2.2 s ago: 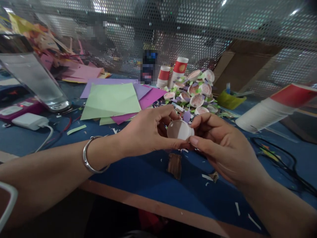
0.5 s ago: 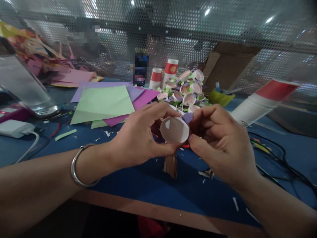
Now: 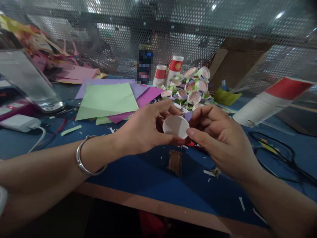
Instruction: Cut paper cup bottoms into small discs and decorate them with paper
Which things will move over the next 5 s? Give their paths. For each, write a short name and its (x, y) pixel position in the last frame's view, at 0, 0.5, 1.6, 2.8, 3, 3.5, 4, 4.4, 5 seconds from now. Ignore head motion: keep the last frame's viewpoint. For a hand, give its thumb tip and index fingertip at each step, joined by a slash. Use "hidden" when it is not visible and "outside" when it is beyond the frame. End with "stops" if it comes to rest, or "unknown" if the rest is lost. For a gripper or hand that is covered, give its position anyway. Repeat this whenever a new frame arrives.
white paper cup-bottom disc with purple paper strip: (176, 128) (177, 130) (175, 131) (175, 123) (176, 122) (183, 121) (185, 120) (184, 124) (186, 120)
left hand: (187, 144)/(180, 121) (188, 141)/(188, 129) (177, 140)/(176, 130) (176, 137)/(176, 125) (174, 129)/(174, 124) (184, 125)/(180, 115) (182, 120)/(183, 110) (184, 124)/(187, 116) (186, 125)/(188, 114)
right hand: (185, 130)/(194, 123) (185, 125)/(191, 120) (182, 129)/(178, 123) (174, 131)/(180, 115) (175, 131)/(180, 117) (181, 133)/(183, 113) (185, 133)/(191, 111) (181, 136)/(186, 116) (185, 133)/(188, 113)

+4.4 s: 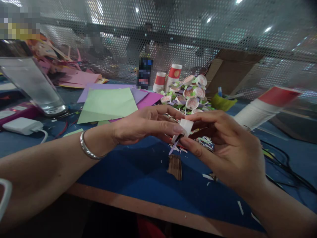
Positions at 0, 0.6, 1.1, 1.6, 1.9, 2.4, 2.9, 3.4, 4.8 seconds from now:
white paper cup-bottom disc with purple paper strip: (184, 128) (187, 124) (185, 126) (182, 126) (183, 123) (185, 128) (185, 129) (187, 124) (177, 130)
left hand: (184, 128)/(187, 121) (187, 129)/(188, 119) (184, 135)/(186, 118) (187, 139)/(180, 118) (184, 140)/(182, 116) (184, 143)/(193, 125) (187, 145)/(192, 126) (191, 138)/(191, 115) (180, 141)/(185, 124)
right hand: (181, 140)/(186, 120) (185, 137)/(188, 118) (181, 138)/(189, 118) (183, 138)/(185, 118) (189, 136)/(196, 108) (193, 126)/(197, 117) (192, 126)/(197, 118) (193, 123)/(198, 113) (192, 134)/(186, 131)

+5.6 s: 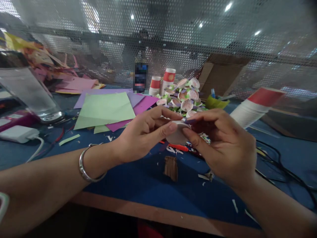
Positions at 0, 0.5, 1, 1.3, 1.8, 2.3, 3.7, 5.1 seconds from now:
left hand: (182, 125)/(180, 121) (179, 137)/(173, 126) (180, 135)/(167, 125) (179, 136)/(165, 127) (173, 133)/(163, 126) (165, 136)/(163, 137) (166, 145)/(169, 142) (179, 142)/(174, 145)
right hand: (184, 131)/(189, 122) (182, 133)/(183, 129) (186, 132)/(181, 131) (186, 133)/(182, 131) (179, 132)/(182, 119) (179, 134)/(179, 119) (178, 131)/(178, 121) (184, 131)/(183, 122)

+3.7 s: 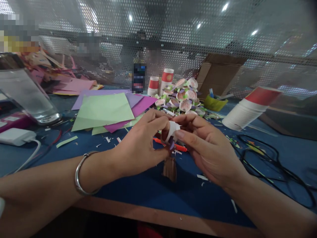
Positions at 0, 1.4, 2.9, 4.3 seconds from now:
left hand: (164, 146)/(166, 143) (176, 143)/(171, 146) (175, 147)/(164, 149) (172, 147)/(168, 147)
right hand: (175, 131)/(175, 122) (181, 131)/(180, 123) (176, 136)/(178, 130) (174, 136)/(177, 132)

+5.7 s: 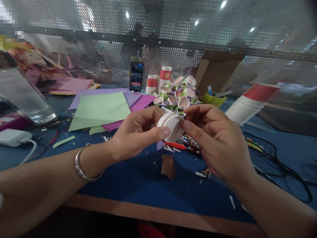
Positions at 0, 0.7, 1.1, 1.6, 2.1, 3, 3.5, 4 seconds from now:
white paper cup-bottom disc with purple paper strip: (170, 127) (178, 134) (178, 135) (176, 139) (169, 135) (166, 124) (169, 129) (175, 125)
left hand: (177, 134)/(164, 132) (178, 140)/(176, 128) (169, 135)/(170, 131) (161, 136)/(165, 136) (160, 133)/(160, 123) (166, 130)/(157, 128) (181, 141)/(172, 136) (172, 131)/(163, 133)
right hand: (181, 122)/(184, 114) (172, 129)/(176, 126) (171, 128)/(178, 131) (165, 135)/(178, 137) (165, 139)/(175, 134) (171, 135)/(176, 117) (170, 139)/(170, 115) (172, 137)/(176, 113)

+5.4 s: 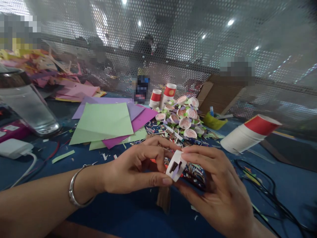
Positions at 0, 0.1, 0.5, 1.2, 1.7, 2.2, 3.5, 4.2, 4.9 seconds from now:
white paper cup-bottom disc with purple paper strip: (176, 165) (176, 164) (175, 163) (170, 164) (171, 163) (170, 162) (165, 161) (172, 169) (173, 172)
left hand: (174, 188)/(159, 181) (175, 188)/(159, 179) (176, 184)/(160, 176) (176, 175)/(163, 174) (177, 186)/(156, 175) (179, 183)/(169, 171) (174, 182)/(162, 175) (172, 176)/(171, 178) (172, 177)/(168, 180)
right hand: (178, 174)/(182, 157) (178, 175)/(183, 158) (178, 173)/(180, 155) (174, 174)/(170, 156) (174, 172)/(177, 155) (174, 171)/(175, 154) (178, 174)/(173, 156) (179, 164)/(178, 156) (178, 166)/(179, 159)

